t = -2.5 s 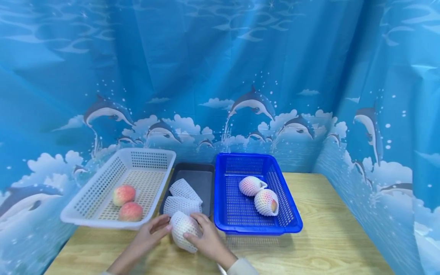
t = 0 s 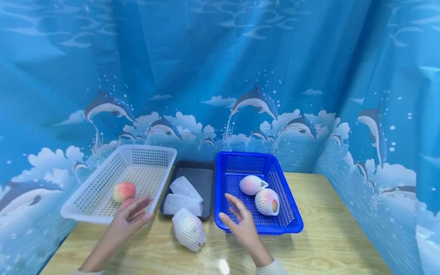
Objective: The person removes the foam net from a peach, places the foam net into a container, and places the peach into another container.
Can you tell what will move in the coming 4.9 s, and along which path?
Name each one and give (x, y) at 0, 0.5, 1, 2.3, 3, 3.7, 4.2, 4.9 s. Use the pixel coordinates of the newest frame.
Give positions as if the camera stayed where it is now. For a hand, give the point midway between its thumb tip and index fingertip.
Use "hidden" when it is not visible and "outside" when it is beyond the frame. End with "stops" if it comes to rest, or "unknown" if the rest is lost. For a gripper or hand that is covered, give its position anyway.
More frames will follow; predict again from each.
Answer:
pale yellow and pink peach: (188, 229) (188, 229) (189, 229) (188, 227) (188, 216) (197, 207) (201, 207) (202, 204)
white foam net: (189, 230) (189, 230) (189, 229) (188, 226) (187, 215) (198, 207) (203, 207) (206, 204)
left hand: (149, 205) (174, 208) (181, 214) (179, 217) (173, 209) (180, 199) (184, 202) (189, 201)
right hand: (223, 205) (198, 216) (191, 225) (188, 225) (187, 217) (198, 206) (202, 205) (208, 201)

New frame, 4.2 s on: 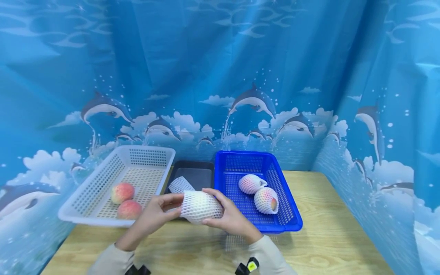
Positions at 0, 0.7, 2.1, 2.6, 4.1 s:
pale yellow and pink peach: (200, 207) (202, 204) (191, 204) (188, 205) (155, 196)
white foam net: (202, 207) (205, 204) (199, 205) (198, 206) (202, 180)
left hand: (184, 203) (189, 201) (185, 204) (183, 204) (151, 192)
right hand: (201, 205) (207, 200) (205, 203) (206, 205) (209, 182)

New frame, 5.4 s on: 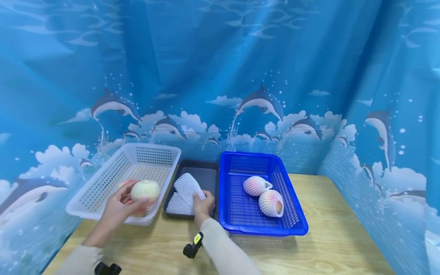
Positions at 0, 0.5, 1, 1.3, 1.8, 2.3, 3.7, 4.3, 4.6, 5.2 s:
pale yellow and pink peach: (146, 192) (145, 179) (144, 168) (146, 163) (148, 166) (150, 171) (150, 192) stops
left hand: (141, 188) (141, 176) (141, 164) (143, 159) (146, 161) (149, 167) (150, 188) (149, 188) (148, 188) (145, 186)
right hand: (195, 194) (196, 197) (196, 198) (196, 196) (198, 188) (196, 179) (237, 160) (254, 169) (264, 175) (273, 186)

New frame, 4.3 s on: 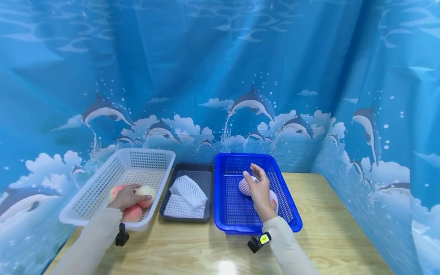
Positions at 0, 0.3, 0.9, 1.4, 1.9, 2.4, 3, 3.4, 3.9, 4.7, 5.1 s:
pink and yellow peach: (272, 202) (272, 202) (265, 202) (265, 202) (264, 202) (263, 203) (263, 203) (262, 203) (262, 204) (262, 195) (256, 190)
white foam net: (272, 199) (272, 199) (263, 203) (264, 202) (263, 203) (262, 203) (263, 204) (262, 205) (262, 206) (262, 197) (256, 192)
left hand: (144, 192) (143, 192) (140, 191) (140, 190) (139, 189) (143, 185) (151, 184) (156, 186) (162, 188) (165, 189) (167, 190)
right hand: (248, 169) (258, 174) (267, 185) (265, 190) (266, 195) (262, 198) (262, 200) (261, 201) (262, 202) (263, 192) (257, 188)

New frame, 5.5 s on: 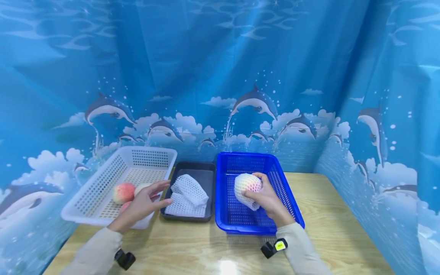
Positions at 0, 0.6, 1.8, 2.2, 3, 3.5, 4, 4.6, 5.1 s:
pink and yellow peach: (248, 188) (224, 187) (190, 212) (185, 222) (185, 227) stops
white foam net: (248, 190) (224, 189) (190, 214) (185, 224) (185, 229) stops
left hand: (170, 190) (176, 193) (176, 213) (172, 224) (173, 228) (174, 228) (172, 228) (171, 224) (168, 216)
right hand: (247, 184) (223, 183) (192, 206) (188, 217) (189, 224) (190, 225) (191, 224) (189, 221) (195, 208)

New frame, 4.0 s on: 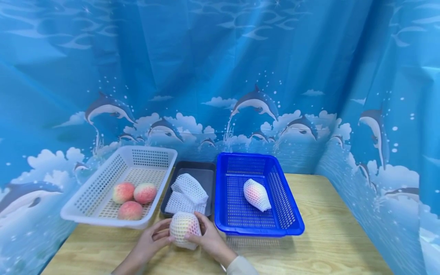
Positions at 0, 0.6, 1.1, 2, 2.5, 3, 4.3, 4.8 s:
left hand: (171, 228) (170, 225) (168, 216) (147, 207) (143, 207) (144, 207) (175, 222) (177, 224)
right hand: (190, 224) (189, 222) (194, 209) (229, 199) (233, 200) (233, 200) (186, 228) (183, 227)

